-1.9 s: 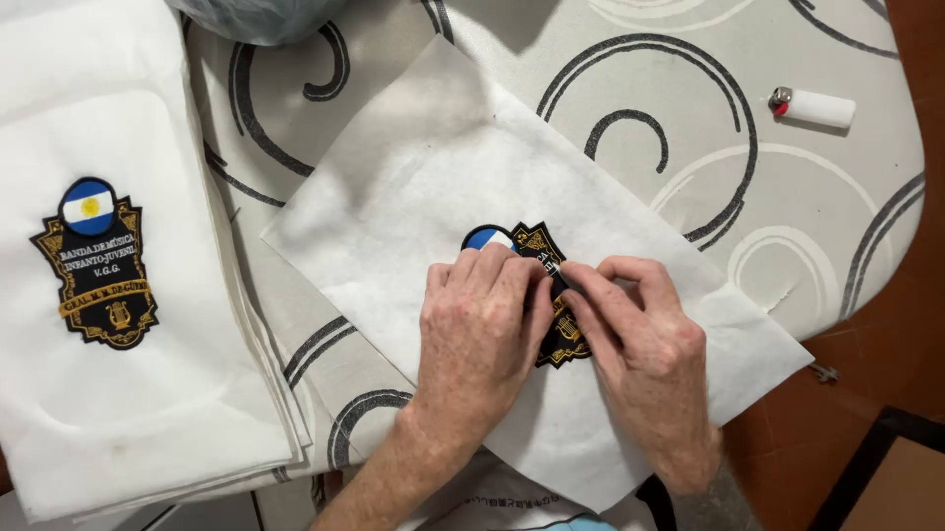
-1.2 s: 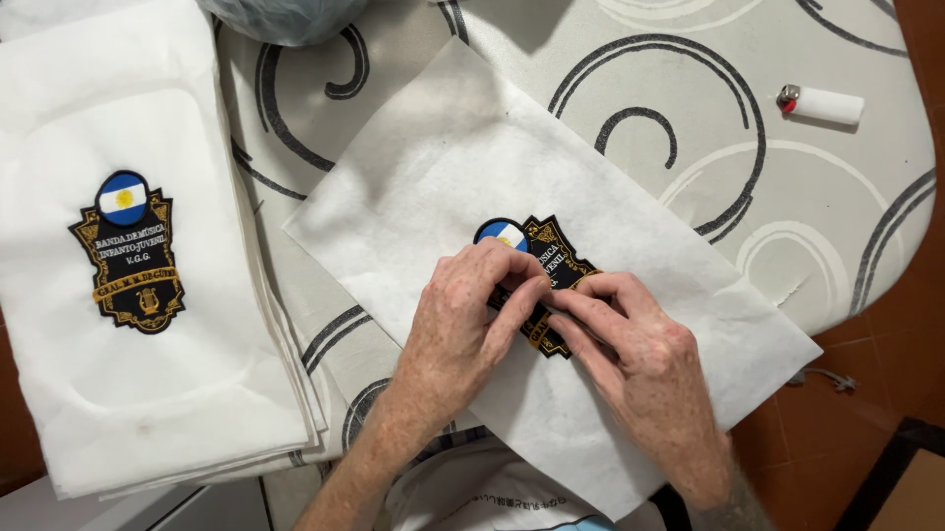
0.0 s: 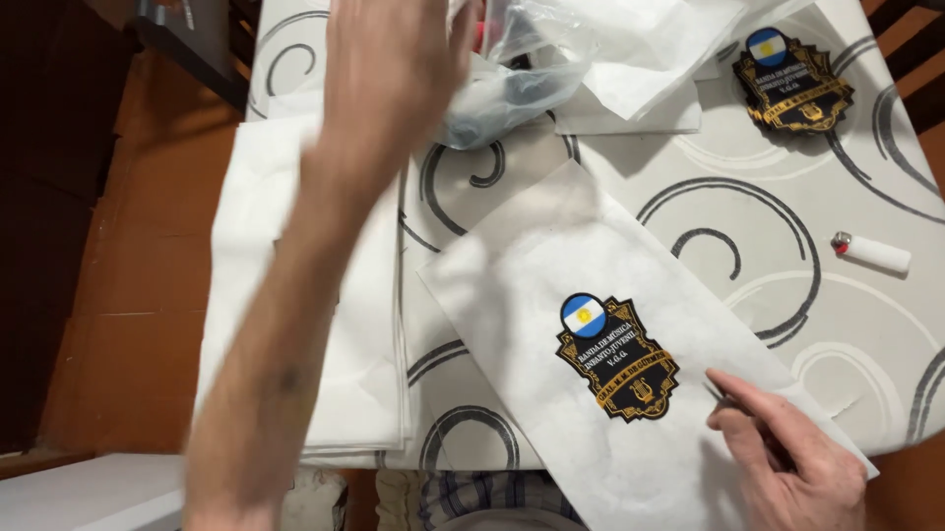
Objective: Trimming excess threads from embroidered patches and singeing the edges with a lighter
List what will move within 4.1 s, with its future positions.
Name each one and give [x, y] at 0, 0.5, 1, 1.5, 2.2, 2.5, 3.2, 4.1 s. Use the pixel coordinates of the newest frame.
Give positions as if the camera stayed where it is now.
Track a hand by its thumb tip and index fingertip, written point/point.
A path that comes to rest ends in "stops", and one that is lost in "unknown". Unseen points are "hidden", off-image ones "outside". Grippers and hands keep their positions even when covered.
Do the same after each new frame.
white backing sheet with embroidered patch: [613, 354] [592, 385] [588, 374] [591, 366] stops
metal thread snips: [743, 414] [748, 440] [650, 386] [658, 368] stops
left hand: outside [633, 438]/[638, 394] [613, 421]/[621, 386] [602, 412]/[622, 380] [605, 414]/[623, 383] [605, 415]/[623, 384] [605, 416]/[622, 383] [595, 416]/[621, 383]
right hand: [727, 411]/[719, 376] [719, 447]/[735, 406] [642, 398]/[645, 353] [656, 381]/[653, 343] [651, 384]/[642, 345] [651, 380]/[644, 343] [651, 383]/[642, 344] [652, 384]/[650, 340]

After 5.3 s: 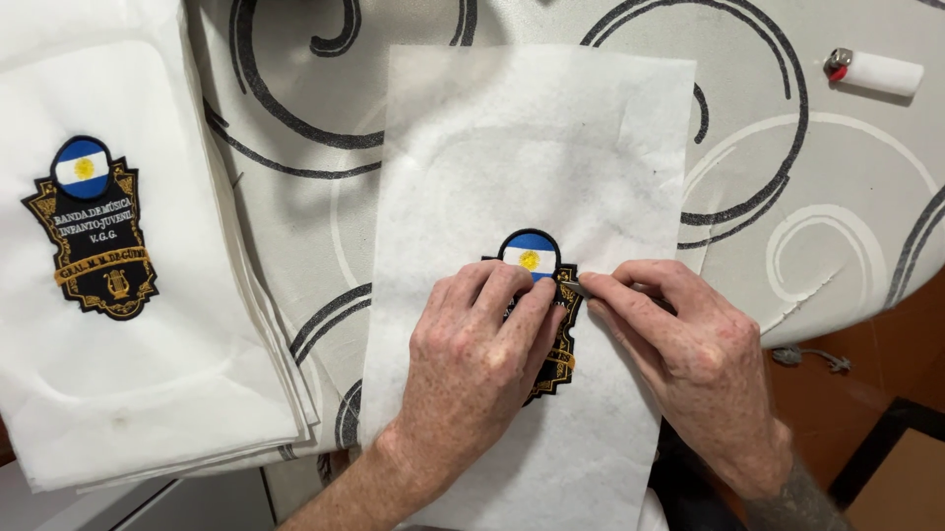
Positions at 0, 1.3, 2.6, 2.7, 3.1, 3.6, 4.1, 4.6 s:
white backing sheet with embroidered patch: [526, 298] [539, 307] [529, 333] [529, 333] [529, 333] [519, 301] stops
metal thread snips: [600, 299] [618, 303] [690, 349] [688, 353] [682, 359] [537, 301] [526, 294] [526, 292]
left hand: [560, 298]/[548, 283] [539, 279]/[555, 282] outside outside outside/[313, 15] [526, 379]/[508, 326] stops
right hand: [597, 305]/[585, 269] [612, 311]/[605, 273] [670, 366]/[666, 312] [671, 371]/[663, 320] [664, 381]/[657, 326] [533, 315]/[529, 267] [526, 304]/[521, 257] [525, 303]/[521, 255]

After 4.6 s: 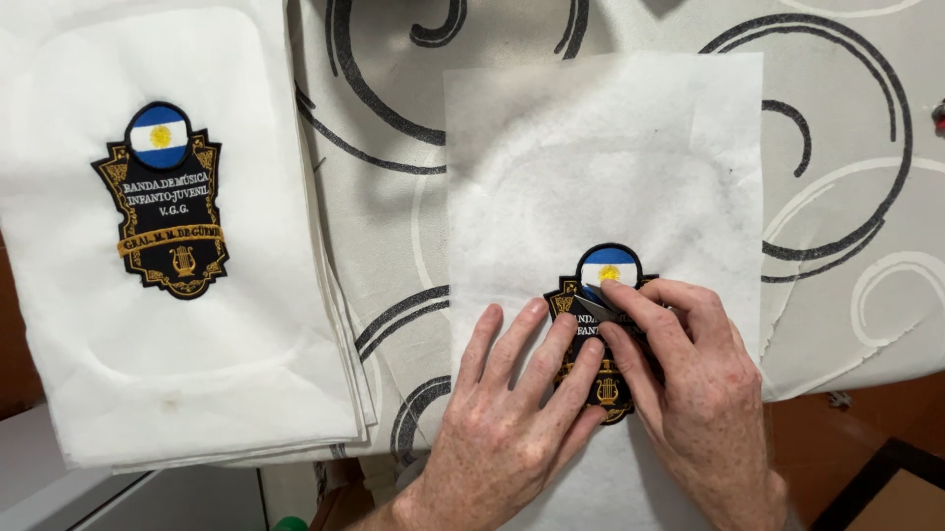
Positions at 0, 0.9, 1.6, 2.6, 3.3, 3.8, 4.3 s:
white backing sheet with embroidered patch: [607, 317] [608, 322] [606, 305] [608, 306] [599, 303] [611, 297] [609, 296]
metal thread snips: [614, 317] [652, 321] [625, 341] [598, 349] [687, 356] [693, 370] [712, 364]
left hand: [610, 405]/[599, 345] [610, 411]/[590, 353] [581, 403]/[561, 360] [577, 403]/[561, 359] [649, 435]/[646, 376] [642, 391]/[636, 365] [638, 393]/[635, 368]
right hand: [611, 327]/[614, 278] [637, 334]/[648, 277] [622, 357]/[620, 305] [606, 362]/[589, 320] [686, 374]/[683, 323] [688, 389]/[682, 334] [701, 380]/[718, 331]

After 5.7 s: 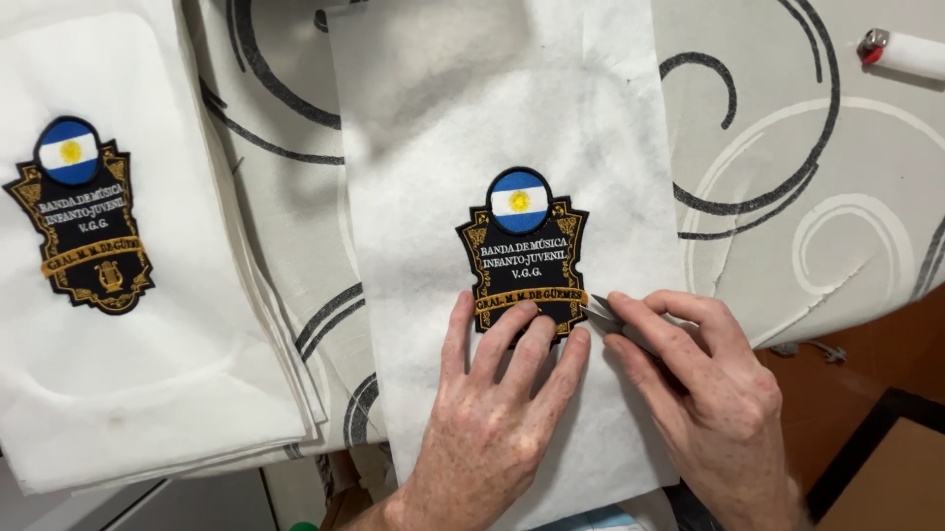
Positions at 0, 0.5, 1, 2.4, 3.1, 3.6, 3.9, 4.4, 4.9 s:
metal thread snips: [623, 329] [621, 328] [626, 324] [637, 323] [695, 351] [684, 355] [691, 361] [633, 369] [600, 354]
left hand: [554, 378]/[579, 329] [556, 375]/[579, 330] [554, 374]/[578, 332] [585, 293]/[581, 289] outside outside outside [501, 374]/[503, 339] [518, 392]/[538, 356]
right hand: [617, 341]/[621, 294] [612, 341]/[612, 297] [609, 334]/[607, 289] [622, 336]/[615, 288] [664, 352]/[683, 305] [664, 347]/[670, 306] [657, 358]/[665, 316] [602, 380]/[611, 328] [586, 366]/[593, 317]

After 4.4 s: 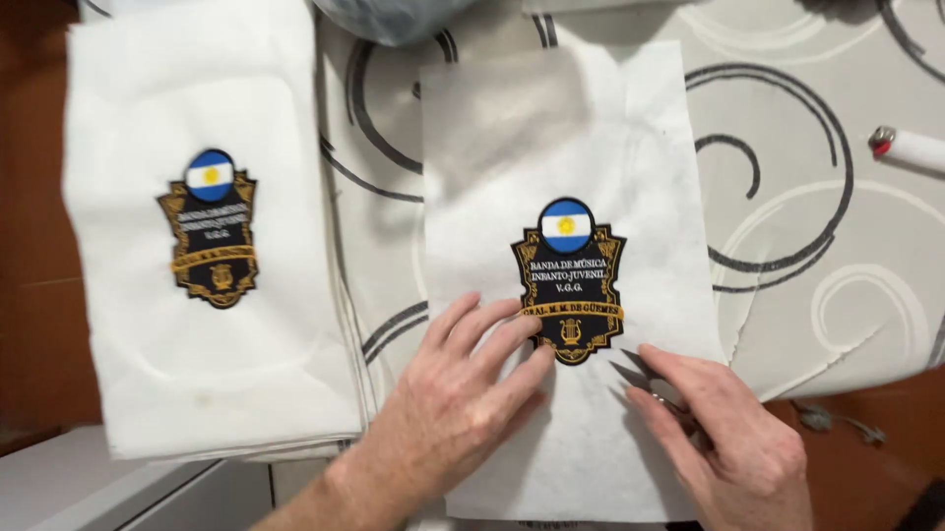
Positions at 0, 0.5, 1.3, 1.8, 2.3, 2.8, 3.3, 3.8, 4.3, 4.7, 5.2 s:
white backing sheet with embroidered patch: [569, 276] [564, 276] [561, 279] [556, 276] [545, 293] [536, 297] [540, 295] [542, 294] [540, 294] [544, 294] [549, 306]
metal thread snips: [661, 391] [631, 380] [619, 377] [617, 382] [630, 382] [652, 376] [669, 365] [675, 368] [677, 365] [676, 360] [729, 378]
left hand: [546, 382]/[551, 350] [558, 402]/[577, 373] [558, 408]/[581, 372] [570, 411]/[573, 384] [592, 425]/[597, 387] [573, 351]/[603, 313] [595, 341]/[613, 323] [592, 337]/[633, 315] [604, 313]/[609, 331] [617, 318]/[614, 332] [533, 212]/[549, 202]
right hand: [633, 399]/[644, 353] [617, 391]/[626, 346] [611, 378]/[614, 340] [606, 385]/[616, 348] [616, 383]/[628, 344] [633, 378]/[647, 336] [653, 374]/[660, 329] [660, 381]/[662, 338] [664, 373]/[664, 334] [663, 363]/[657, 327] [704, 384]/[716, 343]

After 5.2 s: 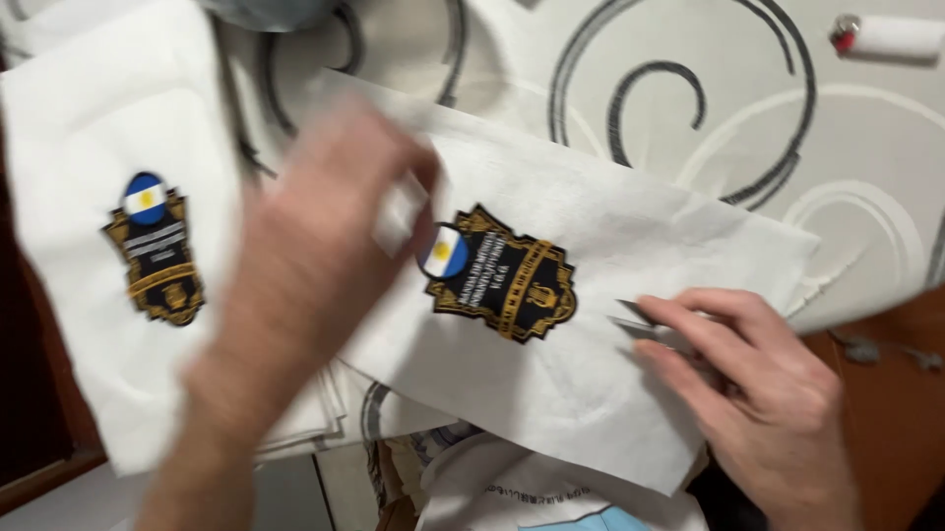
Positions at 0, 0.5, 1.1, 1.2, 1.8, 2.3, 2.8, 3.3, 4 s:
white backing sheet with embroidered patch: [495, 274] [495, 274] [495, 274] [495, 274] [495, 274] [507, 286] stops
metal thread snips: [664, 335] [679, 367] [663, 341] [783, 293] [837, 232] [883, 178] [595, 292] [595, 284] [516, 316]
left hand: [426, 187]/[430, 175] [266, 82]/[234, 72] [466, 398]/[445, 375] [460, 431]/[443, 437] [444, 414]/[411, 425] [490, 411]/[488, 366] [483, 380]/[480, 351] [481, 376]/[481, 342] [479, 376]/[467, 341]
right hand: [640, 344]/[648, 298] [657, 372]/[671, 329] [657, 351]/[663, 299] [761, 294]/[768, 249] unknown

